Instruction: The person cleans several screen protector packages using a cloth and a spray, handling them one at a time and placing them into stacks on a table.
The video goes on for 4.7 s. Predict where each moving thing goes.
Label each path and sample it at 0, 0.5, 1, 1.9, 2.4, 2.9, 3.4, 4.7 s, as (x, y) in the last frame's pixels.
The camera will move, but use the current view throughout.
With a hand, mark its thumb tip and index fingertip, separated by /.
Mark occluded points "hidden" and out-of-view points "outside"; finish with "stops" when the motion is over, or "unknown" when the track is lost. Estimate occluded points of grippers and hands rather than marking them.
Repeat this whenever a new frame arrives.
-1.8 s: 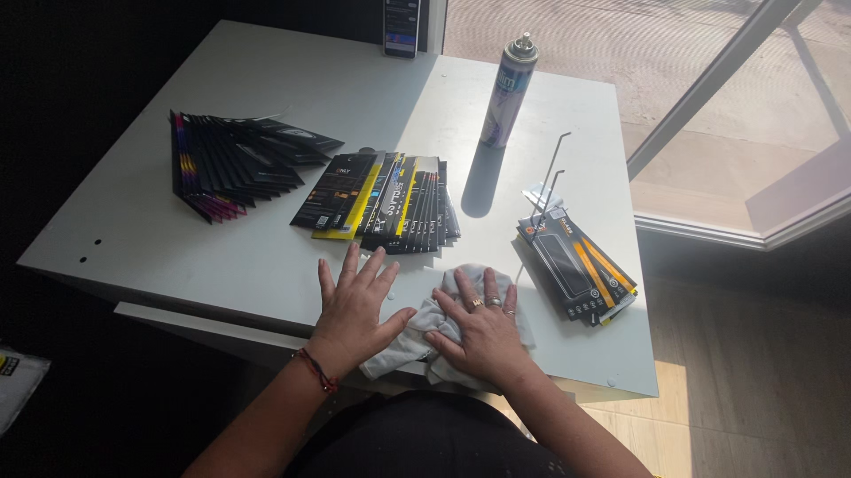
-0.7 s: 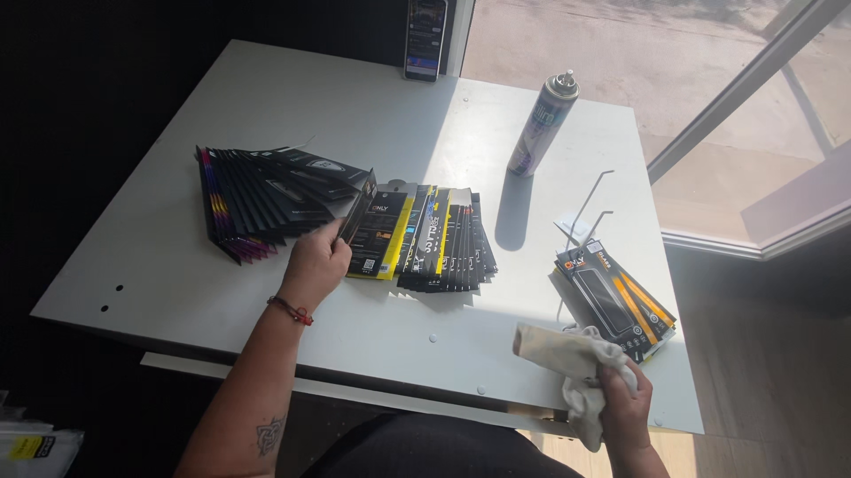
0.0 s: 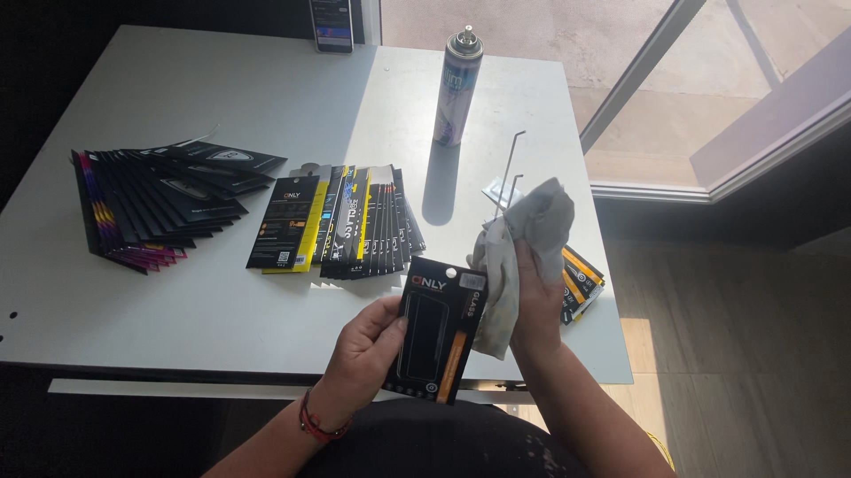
white cleaning cloth: (519, 259) (434, 307) (454, 343) (455, 341) (455, 341) (469, 337) (391, 306) (432, 302)
aerosol spray can: (456, 89) (456, 89) (456, 89) (456, 89) (456, 89) (456, 89) (459, 98) (591, 443)
black and orange ONLY screen protector package: (436, 329) (416, 324) (408, 280) (536, 222) (527, 237) (525, 267) stops
left hand: (407, 320)/(423, 301) (405, 316)/(420, 303) (384, 289)/(396, 272) (301, 258)/(267, 237) (385, 298)/(371, 262) (441, 365)/(436, 356) (324, 278)/(337, 268) (371, 266)/(393, 258)
right hand: (516, 239)/(504, 227) (418, 315)/(413, 263) (440, 355)/(473, 264) (529, 278)/(549, 205) (520, 288)/(540, 221) (447, 97)/(503, 43) (466, 87)/(502, 22) (557, 417)/(539, 357)

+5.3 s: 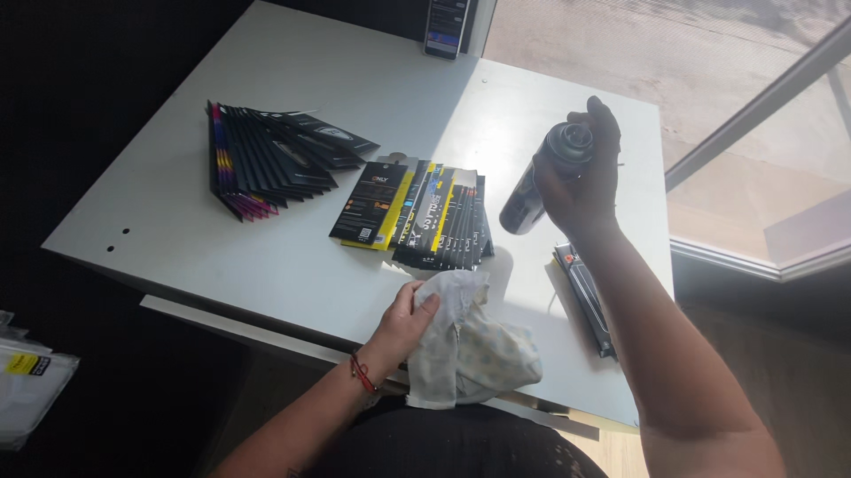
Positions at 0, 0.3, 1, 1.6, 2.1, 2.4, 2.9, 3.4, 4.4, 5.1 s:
white cleaning cloth: (465, 343) (461, 342) (497, 364) (630, 322) (540, 254) (527, 307) (548, 316) (538, 236) (524, 363) (524, 363)
aerosol spray can: (543, 179) (529, 154) (547, 150) stops
black and orange ONLY screen protector package: (368, 202) (369, 202) (370, 217) (381, 223) (514, 330) (509, 350) (550, 297) (552, 350) (515, 276) (696, 217)
yellow 9H tempered glass package: (395, 208) (395, 208) (395, 208) (395, 208) (395, 208) (395, 208) (395, 208) (395, 208) (395, 208) (376, 210)
left hand: (435, 295)/(428, 285) (371, 229)/(343, 211) (386, 236)/(339, 193) (374, 224)/(371, 193) (503, 323)/(514, 314) (504, 338)/(507, 337) (507, 293)/(508, 247) (484, 298)/(530, 272) (465, 283)/(477, 260) (384, 273)/(373, 233)
right hand: (547, 160)/(598, 105) (526, 127)/(581, 87) (506, 367)/(504, 332) (628, 343)/(673, 282) (558, 233)/(553, 203) (517, 288)/(534, 268) (524, 308)/(513, 278) (537, 279)/(575, 216) (535, 344)/(567, 288) (625, 287)/(673, 222)

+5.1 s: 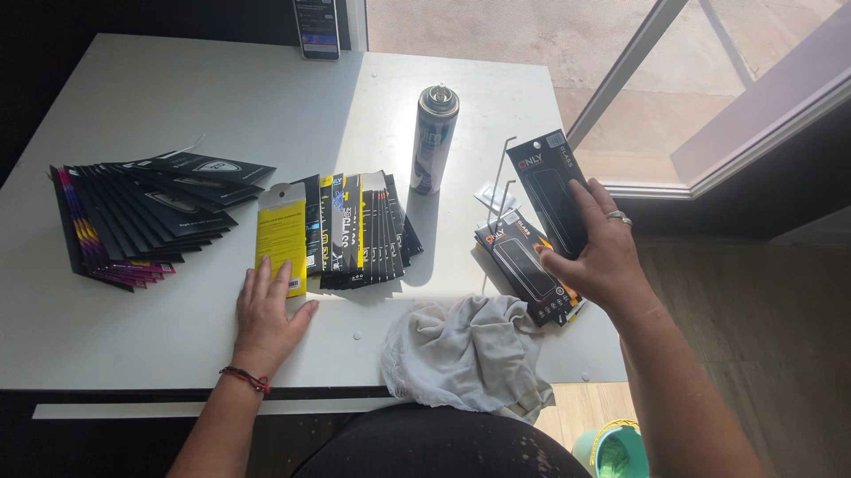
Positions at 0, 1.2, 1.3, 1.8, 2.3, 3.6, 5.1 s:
white cleaning cloth: (463, 356) (463, 356) (463, 356) (448, 366) (432, 211) (449, 352) (449, 352)
black and orange ONLY screen protector package: (556, 195) (532, 239) (533, 262) stops
yellow 9H tempered glass package: (281, 242) (305, 224) (329, 232) (398, 253) (435, 320) (428, 318) (413, 297)
left hand: (312, 302)/(290, 263) (279, 291)/(268, 260) (299, 297)/(287, 267) (381, 326)/(359, 279) (400, 364)/(398, 300) (411, 376)/(437, 364) (402, 296)/(412, 282)
right hand: (542, 258)/(570, 184) (532, 289)/(544, 218) (523, 286)/(542, 217) (467, 364)/(452, 344) (450, 232)/(442, 198) (492, 313)/(476, 284) (451, 298)/(422, 285)

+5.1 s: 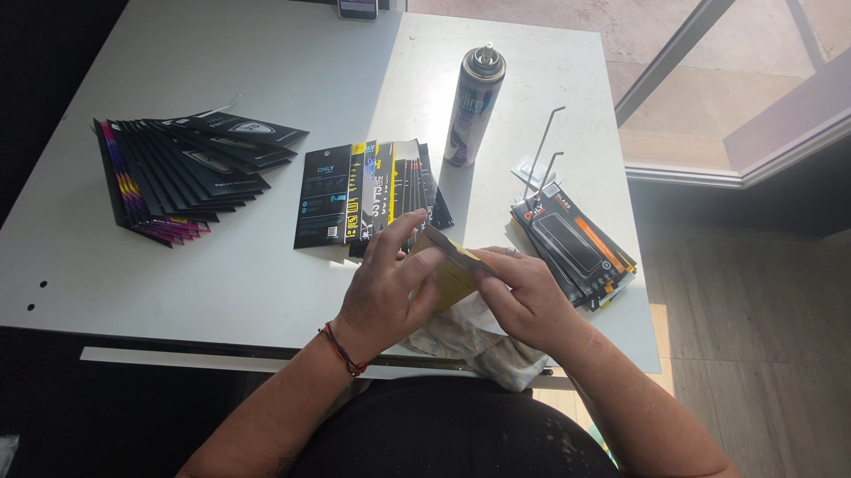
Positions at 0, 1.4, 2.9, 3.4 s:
yellow 9H tempered glass package: (448, 272) (437, 283) (590, 196) (588, 243)
left hand: (432, 270)/(443, 257) (429, 270)/(433, 255) (566, 144)/(567, 133) (409, 178)/(407, 166)
right hand: (482, 276)/(453, 260) (467, 302)/(443, 282) (598, 250)/(610, 199) (501, 316)/(508, 264)

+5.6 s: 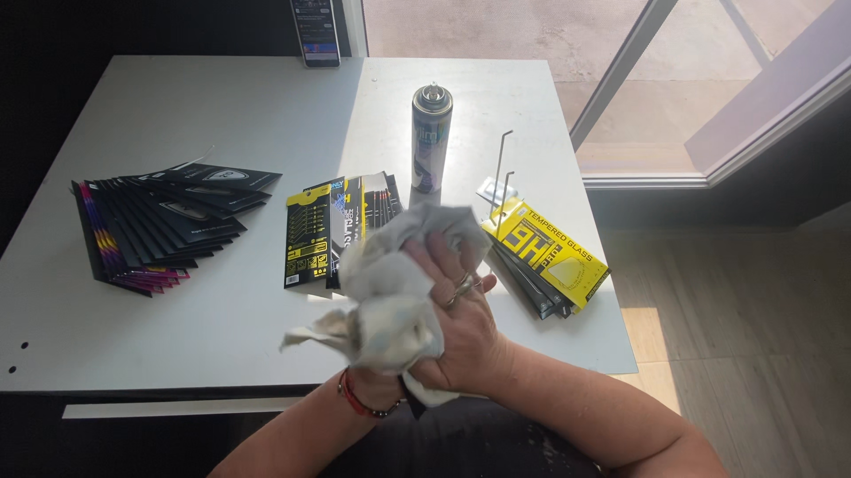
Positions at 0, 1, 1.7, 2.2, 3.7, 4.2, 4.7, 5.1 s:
white cleaning cloth: (396, 295) (439, 362) (439, 362) (439, 362) (451, 369) (428, 308) (522, 333) (485, 335)
black and blue ONLY glass package: (414, 398) (436, 302) (458, 297) (531, 218) (545, 265) stops
black and yellow 9H glass package: (307, 236) (307, 236) (307, 236) (307, 236) (302, 230) (423, 362) (452, 347) (428, 298)
left hand: (353, 272)/(410, 228) (410, 273)/(418, 262) (419, 275)/(416, 285) (366, 256)/(369, 248) (309, 238)/(308, 237) (415, 345)/(411, 365) (421, 343)/(436, 312) (400, 301)/(400, 273)
right hand: (397, 345)/(391, 277) (457, 320)/(448, 302) (449, 346)/(490, 271) (521, 272)/(553, 194) (478, 351)/(477, 335) (433, 326)/(421, 285) (472, 325)/(464, 308) (491, 326)/(448, 274)

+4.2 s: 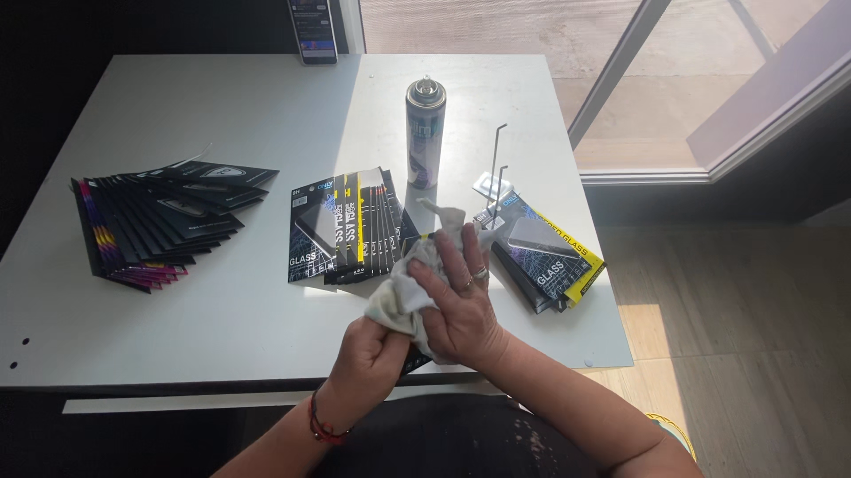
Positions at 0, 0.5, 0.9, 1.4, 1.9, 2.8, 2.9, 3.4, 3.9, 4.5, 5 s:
white cleaning cloth: (415, 281) (509, 307) (474, 311) (472, 351) (472, 351) (444, 348) (456, 353) (449, 241) (459, 298) (404, 313) (478, 271)
black and yellow 9H glass package: (412, 339) (439, 321) (416, 275) (406, 259) (536, 201) (526, 243) stops
black and blue ONLY glass package: (312, 231) (312, 231) (312, 231) (312, 231) (307, 214) (286, 207) (317, 216) (427, 310) (392, 246) (360, 258) (410, 278)
left hand: (408, 326)/(404, 346) (413, 322)/(427, 292) (392, 281)/(393, 254) (382, 268)/(381, 238) (366, 242)/(334, 215) (282, 260)/(287, 212) (312, 275)/(316, 224) (402, 332)/(409, 280) (401, 276)/(392, 206) (341, 260)/(397, 221) (408, 274)/(413, 255)
right hand: (425, 306)/(413, 266) (462, 304)/(455, 288) (481, 304)/(440, 255) (473, 331)/(494, 255) (520, 260)/(574, 190) (465, 380)/(448, 355) (481, 363)/(458, 346) (449, 213)/(445, 196) (423, 298)/(413, 292) (396, 339)/(398, 319) (429, 369)/(454, 269)

